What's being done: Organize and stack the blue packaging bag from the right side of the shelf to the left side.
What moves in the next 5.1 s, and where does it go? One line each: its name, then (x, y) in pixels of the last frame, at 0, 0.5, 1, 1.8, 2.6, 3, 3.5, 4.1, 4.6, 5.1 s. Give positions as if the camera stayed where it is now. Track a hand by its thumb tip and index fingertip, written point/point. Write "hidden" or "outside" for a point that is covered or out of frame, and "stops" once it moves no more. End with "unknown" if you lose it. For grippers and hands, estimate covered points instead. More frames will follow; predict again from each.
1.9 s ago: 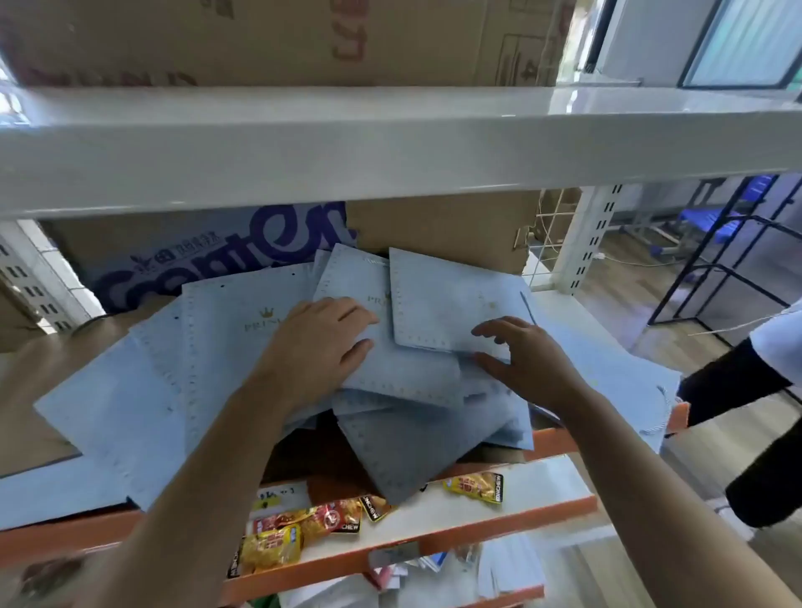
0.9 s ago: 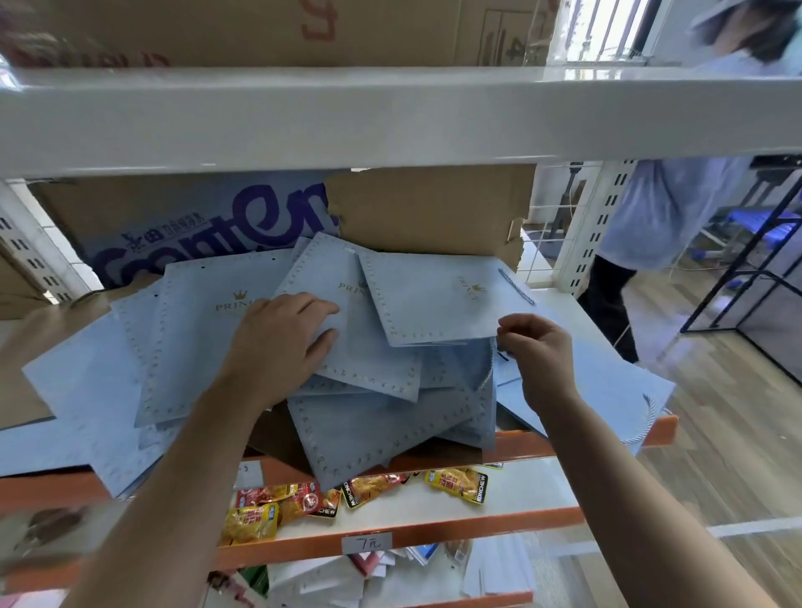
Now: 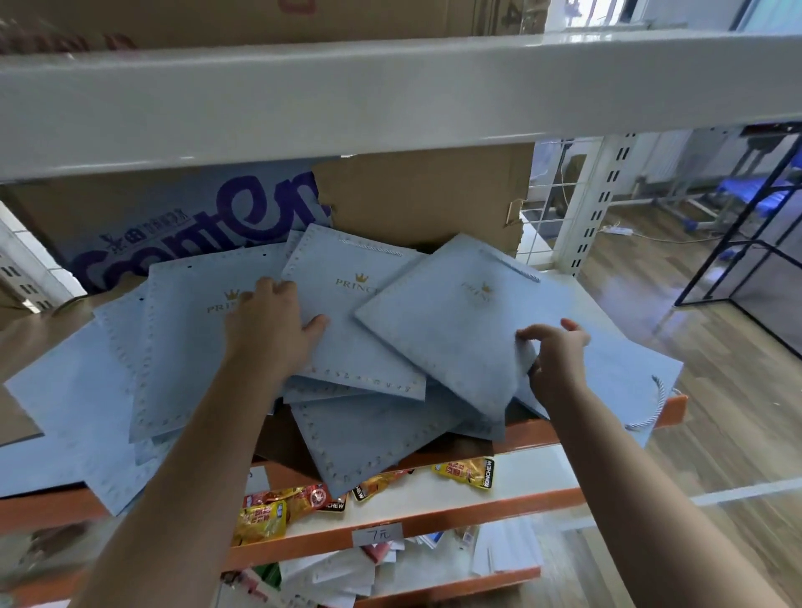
light blue PRINCE paper bag: (461, 320) (423, 307) (287, 302) outside outside outside outside outside outside outside
light blue PRINCE paper bag: (351, 310) (328, 307) (132, 314) outside outside outside outside outside outside outside
left hand: (325, 314)/(285, 284) (301, 301)/(251, 293) outside outside outside outside outside outside outside outside
right hand: (520, 334)/(551, 321) (486, 304)/(501, 288) (365, 277)/(358, 282) outside outside outside outside outside outside outside

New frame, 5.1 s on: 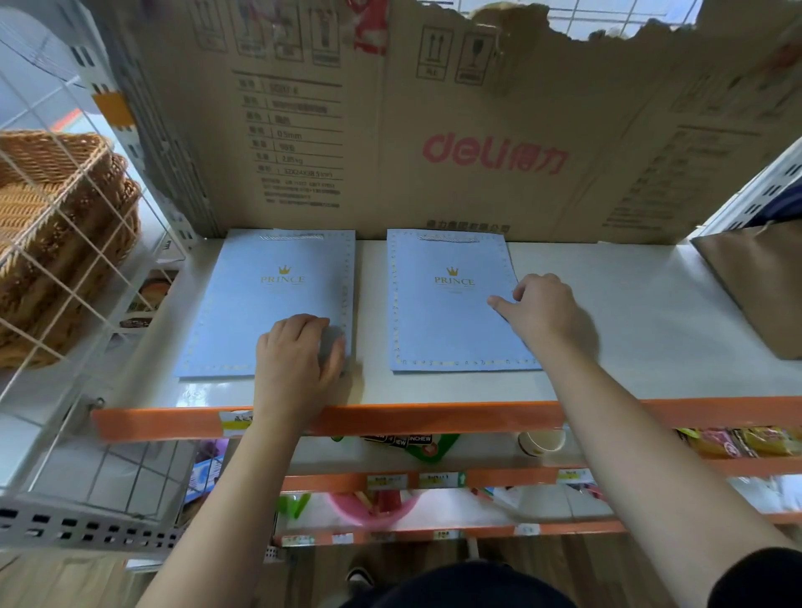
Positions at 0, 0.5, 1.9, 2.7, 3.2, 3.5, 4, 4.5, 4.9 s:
left hand: (338, 340)/(324, 331) (473, 312)/(460, 297) outside outside outside outside outside outside outside
right hand: (492, 294)/(519, 294) (614, 308)/(619, 302) outside outside outside outside outside outside outside

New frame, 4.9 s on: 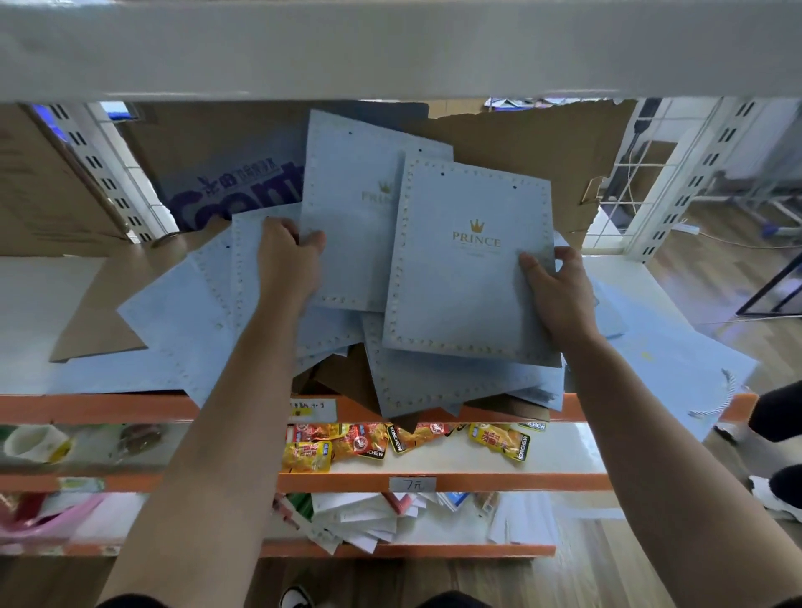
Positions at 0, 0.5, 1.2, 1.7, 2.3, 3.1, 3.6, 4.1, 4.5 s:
light blue PRINCE paper bag: (472, 259) (350, 249) (15, 311) outside outside outside outside outside outside
light blue PRINCE paper bag: (366, 216) (194, 251) outside outside outside outside outside outside outside
left hand: (316, 227)/(302, 228) (111, 259)/(126, 263) outside outside outside outside outside outside outside
right hand: (527, 253)/(541, 251) (410, 227)/(419, 225) (56, 282)/(75, 287) outside outside outside outside outside outside

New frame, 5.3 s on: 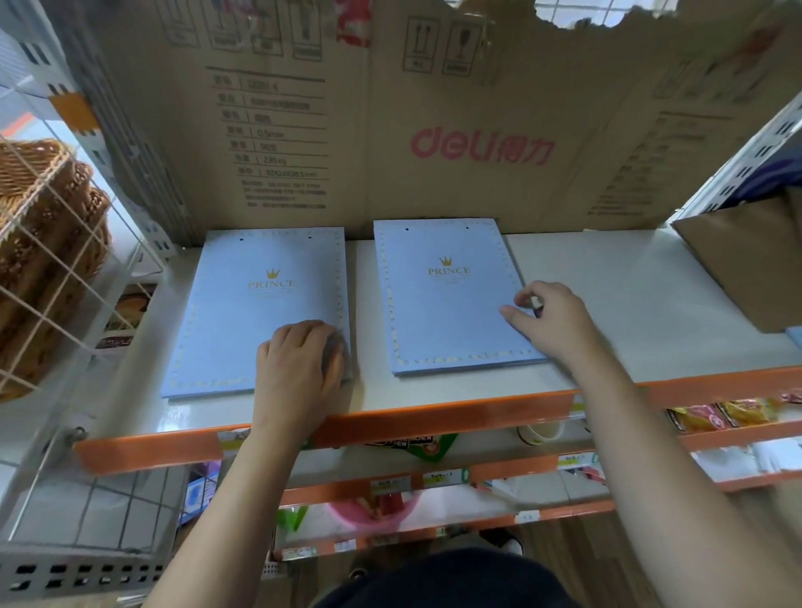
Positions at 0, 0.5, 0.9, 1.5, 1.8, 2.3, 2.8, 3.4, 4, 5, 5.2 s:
light blue PRINCE paper bag: (454, 292) (452, 292) (410, 275) stops
left hand: (336, 346)/(332, 342) (340, 348)/(337, 343) (539, 311)/(532, 294) outside outside outside outside outside outside outside outside
right hand: (502, 307)/(515, 302) (505, 361)/(518, 320) (677, 325)/(676, 304) outside outside outside outside outside outside outside outside

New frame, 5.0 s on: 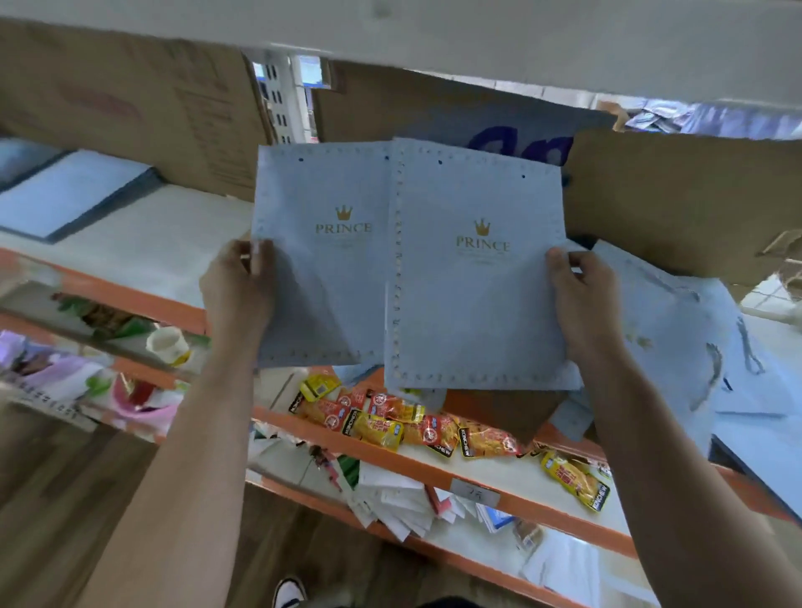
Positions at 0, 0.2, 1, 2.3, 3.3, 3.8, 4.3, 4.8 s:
light blue PRINCE paper bag: (480, 266) (391, 258) (156, 245) (31, 185) (9, 197) (10, 184) (56, 189) (16, 178)
light blue PRINCE paper bag: (335, 253) (257, 271) (67, 270) (36, 201) (24, 188) stops
left hand: (255, 235)/(252, 243) (150, 259)/(149, 271) outside outside outside outside outside outside
right hand: (557, 245)/(548, 260) (458, 233)/(447, 256) (192, 215)/(200, 227) (63, 178)/(52, 183) (34, 191)/(43, 195) (30, 186)/(45, 194) (69, 201)/(101, 189) (32, 212)/(58, 204)

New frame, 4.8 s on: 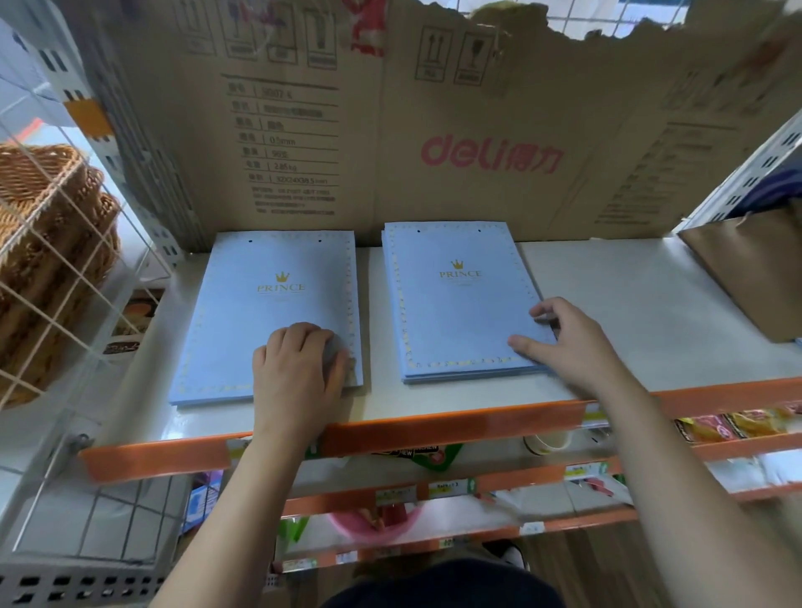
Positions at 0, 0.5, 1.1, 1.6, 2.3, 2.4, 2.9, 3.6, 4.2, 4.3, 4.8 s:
left hand: (338, 352)/(326, 344) (337, 348)/(328, 343) (615, 327)/(603, 312) outside outside outside outside outside outside outside outside
right hand: (510, 339)/(528, 314) (513, 372)/(523, 328) (751, 343)/(751, 319) outside outside outside outside outside outside outside outside

